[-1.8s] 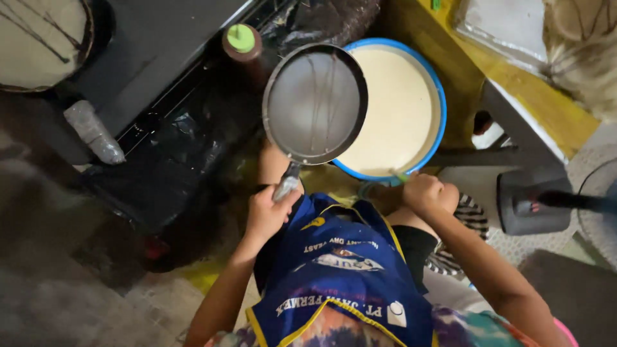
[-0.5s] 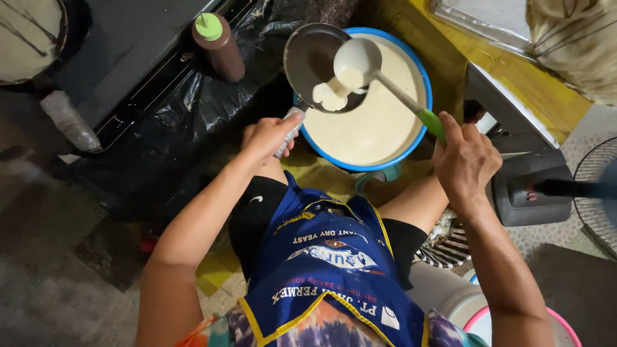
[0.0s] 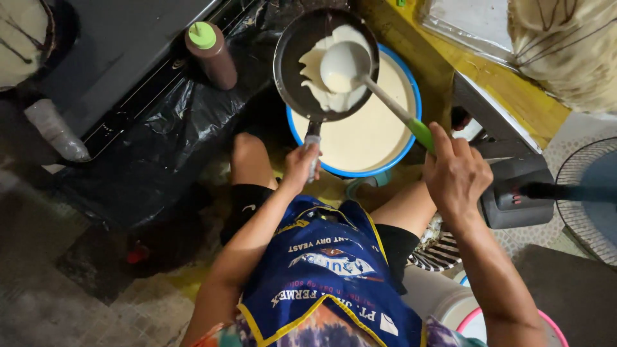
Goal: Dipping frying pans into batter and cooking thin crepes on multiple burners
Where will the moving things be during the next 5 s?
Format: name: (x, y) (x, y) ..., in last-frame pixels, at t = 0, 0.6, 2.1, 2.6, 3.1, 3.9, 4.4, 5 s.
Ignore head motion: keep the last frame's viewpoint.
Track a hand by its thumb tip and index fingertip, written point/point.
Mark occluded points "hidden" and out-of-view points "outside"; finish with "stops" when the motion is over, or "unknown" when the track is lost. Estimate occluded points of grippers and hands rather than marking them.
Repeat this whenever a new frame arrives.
frying pan with wrapped handle: (326, 65) (369, 120) (371, 104) (364, 102) (314, 117) outside hidden hidden
frying pan with wrapped handle: (24, 40) (24, 40) (24, 40) (24, 40) (24, 40) outside (580, 18) (556, 14)
ladle with green handle: (384, 96) (393, 119) (398, 154) (382, 162) (383, 168) (384, 176) stops
thin crepe with chocolate lines: (20, 40) (20, 40) (20, 40) (20, 40) (20, 40) outside outside (509, 11)
left hand: (316, 144)/(320, 155) (338, 152)/(325, 163) (297, 150)/(293, 135) (299, 150)/(297, 140) (269, 175)/(257, 158) (74, 110)/(90, 114) outside/(27, 129) (106, 200)/(127, 184)
right hand: (431, 151)/(434, 125) (426, 167)/(432, 149) (420, 182)/(422, 169) (399, 183)/(399, 181) (222, 156)/(231, 146) (274, 48)/(234, 38) (531, 98)/(547, 85) (578, 77)/(595, 45)

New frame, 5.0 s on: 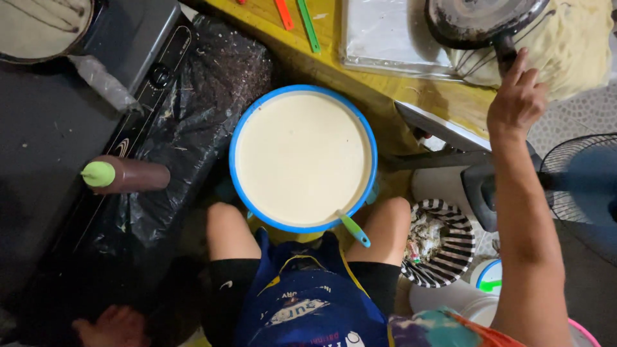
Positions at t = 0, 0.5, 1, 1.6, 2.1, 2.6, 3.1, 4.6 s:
frying pan with wrapped handle: (485, 17) (476, 11) (134, 142) (101, 230) (295, 204) (249, 196) (26, 267) (252, 155)
ladle with green handle: (349, 224) (349, 224) (349, 224) (349, 224) (349, 224) (349, 224) hidden (303, 193)
brown squeeze bottle with green cap: (127, 175) (127, 175) (153, 169) (185, 161) (354, 248) (328, 208) (121, 178) (121, 178)
left hand: (73, 332)/(93, 305) (134, 289)/(150, 292) (257, 257)/(233, 229) (165, 310)/(168, 320) (284, 276)/(280, 281) (250, 276)/(249, 287) outside (235, 212)/(239, 224)
right hand: (525, 80)/(530, 49) (542, 62)/(538, 31) (266, 208)/(256, 216) (173, 169)/(190, 125) (327, 209)/(342, 172) (299, 205)/(335, 174) (197, 206)/(200, 157) (365, 217)/(358, 195)

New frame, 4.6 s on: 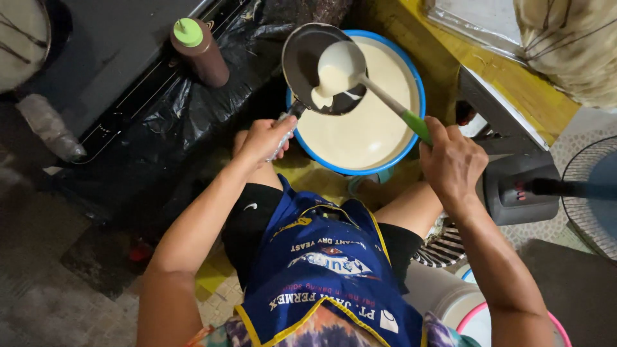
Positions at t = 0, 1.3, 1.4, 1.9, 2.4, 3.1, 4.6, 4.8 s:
frying pan with wrapped handle: (324, 69) (369, 107) (371, 104) (358, 98) (364, 102) (358, 84) outside outside
ladle with green handle: (386, 98) (403, 109) (415, 106) (436, 116) (401, 152) hidden (394, 172) (394, 172)
left hand: (295, 120)/(291, 136) (334, 154)/(322, 165) (331, 157)/(322, 168) (321, 154)/(303, 153) (307, 142)/(298, 134) (307, 138)/(294, 139) (253, 41)/(296, 54) (268, 90)/(298, 102)
right hand: (425, 144)/(429, 118) (426, 159)/(436, 143) (436, 161)/(447, 144) (451, 162)/(462, 150) (419, 176)/(419, 169) (364, 155)/(372, 143) (564, 92)/(599, 60) (576, 83)/(604, 53)

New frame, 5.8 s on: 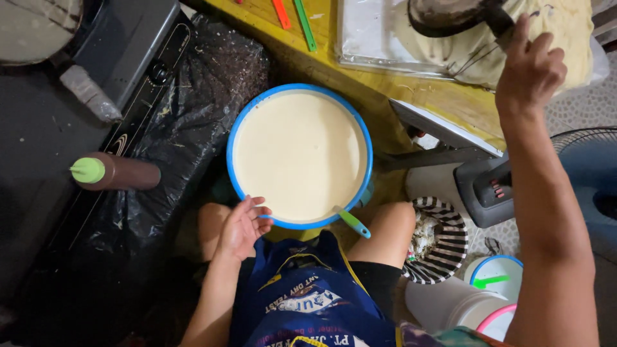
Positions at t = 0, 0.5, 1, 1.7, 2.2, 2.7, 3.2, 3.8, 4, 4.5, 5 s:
frying pan with wrapped handle: (453, 13) (353, 4) outside outside outside outside outside outside (131, 217) (294, 194) (159, 179)
brown squeeze bottle with green cap: (116, 173) (116, 173) (116, 173) (116, 173) (116, 173) (116, 173) (116, 173) (115, 150) (197, 159) (342, 230) (267, 167)
thin crepe with chocolate lines: (429, 40) (429, 40) (429, 40) (424, 39) (442, 39) (472, 38) stops
left hand: (248, 198)/(263, 201) (358, 112)/(340, 96) (384, 49)/(370, 50) (421, 10)/outside outside outside (260, 104)/(267, 93) outside (178, 300)/(182, 317) (280, 266)/(275, 281) (200, 280)/(203, 286)
right hand: (531, 37)/(531, 14) (382, 83)/(384, 87) (489, 23)/(506, 6) (455, 6)/(454, 9) (466, 18)/(470, 8) outside (413, 114)/(417, 95) (107, 171)/(126, 127) (189, 170)/(194, 129) (332, 234)/(327, 200) (246, 180)/(263, 142)

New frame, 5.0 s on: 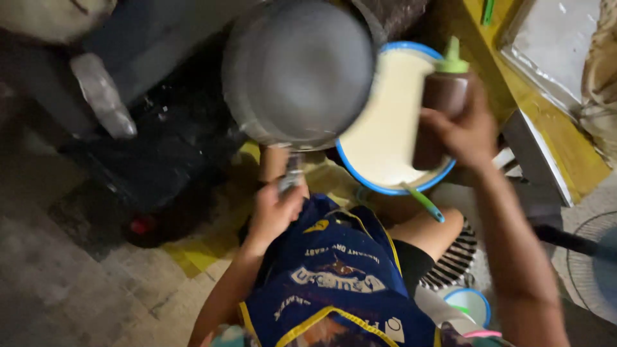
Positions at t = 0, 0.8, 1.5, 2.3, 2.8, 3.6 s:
frying pan with wrapped handle: (301, 73) (366, 125) (400, 106) (383, 89) (425, 99) (446, 146)
ladle with green handle: (420, 200) (412, 193) (475, 172) (475, 120) (451, 158) (473, 162)
brown squeeze bottle with green cap: (441, 114) (250, 57) stops
left hand: (301, 189)/(299, 196) (322, 212)/(306, 221) (343, 153)/(320, 152) (341, 141)/(338, 163) (386, 154)/(378, 172) (385, 195)/(373, 204)
right hand: (416, 116)/(442, 88) (423, 197)/(424, 197) (507, 203)/(513, 193) (494, 173)/(507, 153) (470, 208)/(484, 190) (482, 215)/(500, 197)

